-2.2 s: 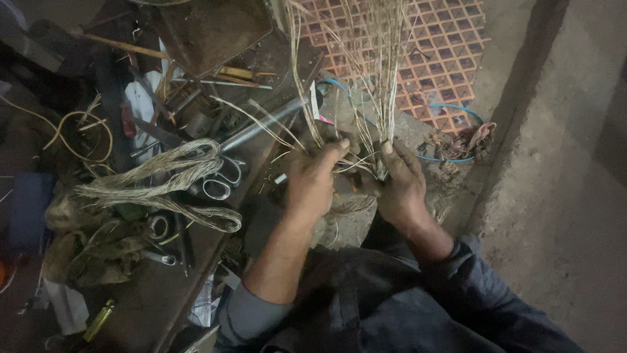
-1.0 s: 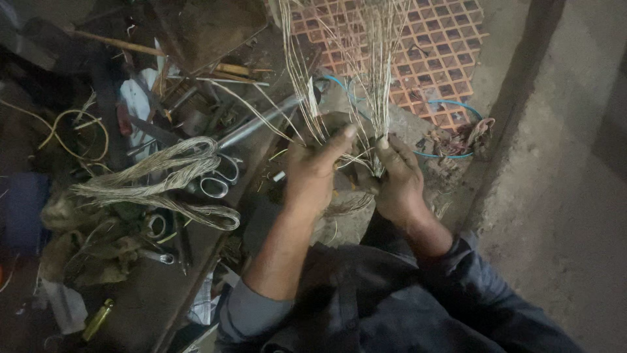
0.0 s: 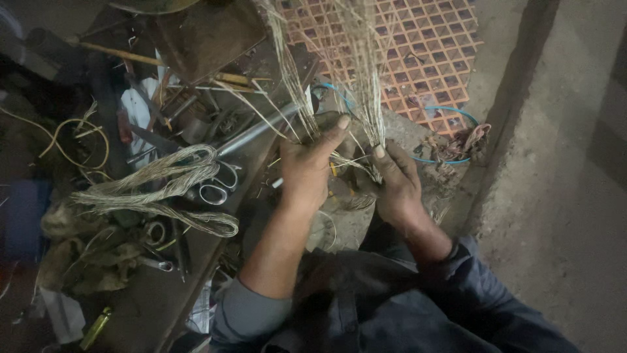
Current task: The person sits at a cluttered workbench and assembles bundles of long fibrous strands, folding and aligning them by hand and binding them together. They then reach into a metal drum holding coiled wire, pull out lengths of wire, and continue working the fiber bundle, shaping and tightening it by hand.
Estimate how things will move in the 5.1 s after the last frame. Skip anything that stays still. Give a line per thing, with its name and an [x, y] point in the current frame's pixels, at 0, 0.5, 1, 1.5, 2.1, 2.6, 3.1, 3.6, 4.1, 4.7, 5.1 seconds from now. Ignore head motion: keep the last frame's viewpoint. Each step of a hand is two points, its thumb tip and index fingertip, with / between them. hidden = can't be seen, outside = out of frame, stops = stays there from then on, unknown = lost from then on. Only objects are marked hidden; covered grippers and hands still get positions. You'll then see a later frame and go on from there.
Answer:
bundle of loose pale wire strands: [376, 135] [383, 136] [399, 136] [407, 141] [390, 142] [398, 137] [396, 137] [393, 138] stops
left hand: [343, 126]/[336, 116] [333, 156]/[346, 136] [343, 143]/[341, 151] [372, 127]/[370, 107] [375, 112]/[366, 98] [357, 111]/[352, 111] [362, 124]/[338, 119] [358, 122]/[347, 111] [361, 121]/[346, 99] [361, 121]/[347, 102] [360, 120]/[338, 110]
right hand: [380, 149]/[367, 152] [387, 147]/[374, 152] [400, 152]/[378, 157] [407, 158]/[388, 161] [391, 160]/[371, 155] [401, 149]/[373, 150] [401, 151]/[370, 151] [398, 151]/[369, 149] stops

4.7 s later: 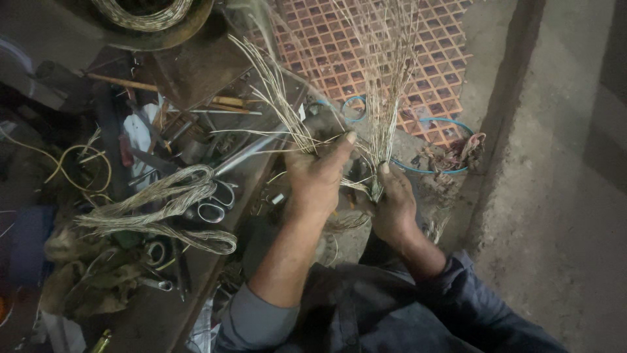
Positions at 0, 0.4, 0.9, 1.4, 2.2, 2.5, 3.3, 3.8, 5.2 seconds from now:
left hand: [351, 137]/[336, 120] [350, 136]/[328, 127] [349, 145]/[342, 143] [281, 136]/[300, 152] [335, 146]/[326, 139] [339, 151]/[315, 150] [339, 147]/[334, 133] [325, 155]/[321, 147] [335, 140]/[333, 126]
right hand: [385, 164]/[360, 162] [387, 163]/[360, 163] [382, 157]/[362, 169] [379, 156]/[364, 167] [378, 156]/[355, 162] [377, 154]/[359, 161] [373, 157]/[355, 165] [371, 156]/[355, 165] [372, 164]/[358, 161]

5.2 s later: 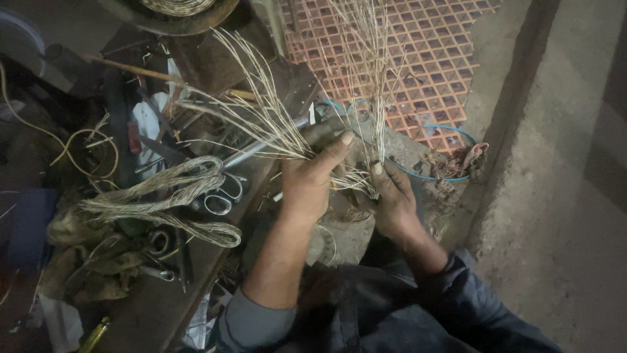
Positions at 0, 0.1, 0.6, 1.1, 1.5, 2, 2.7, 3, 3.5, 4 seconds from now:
bundle of loose pale wire strands: [378, 152] [378, 153] [379, 152] [375, 155] [375, 159] [376, 158] [371, 160] [366, 161] [376, 158] [379, 158]
left hand: [348, 139]/[346, 125] [346, 141]/[343, 129] [356, 149]/[340, 139] [349, 140]/[345, 124] [351, 143]/[348, 132] [355, 149]/[339, 132] [346, 135]/[339, 110] [351, 133]/[350, 125] [349, 136]/[341, 133] [348, 134]/[336, 124]
right hand: [380, 166]/[366, 162] [378, 166]/[362, 163] [379, 163]/[363, 166] [375, 168]/[357, 166] [375, 174]/[359, 170] [377, 170]/[357, 160] [373, 172]/[356, 176] [373, 177]/[354, 177] [380, 170]/[359, 171] [385, 167]/[358, 176]

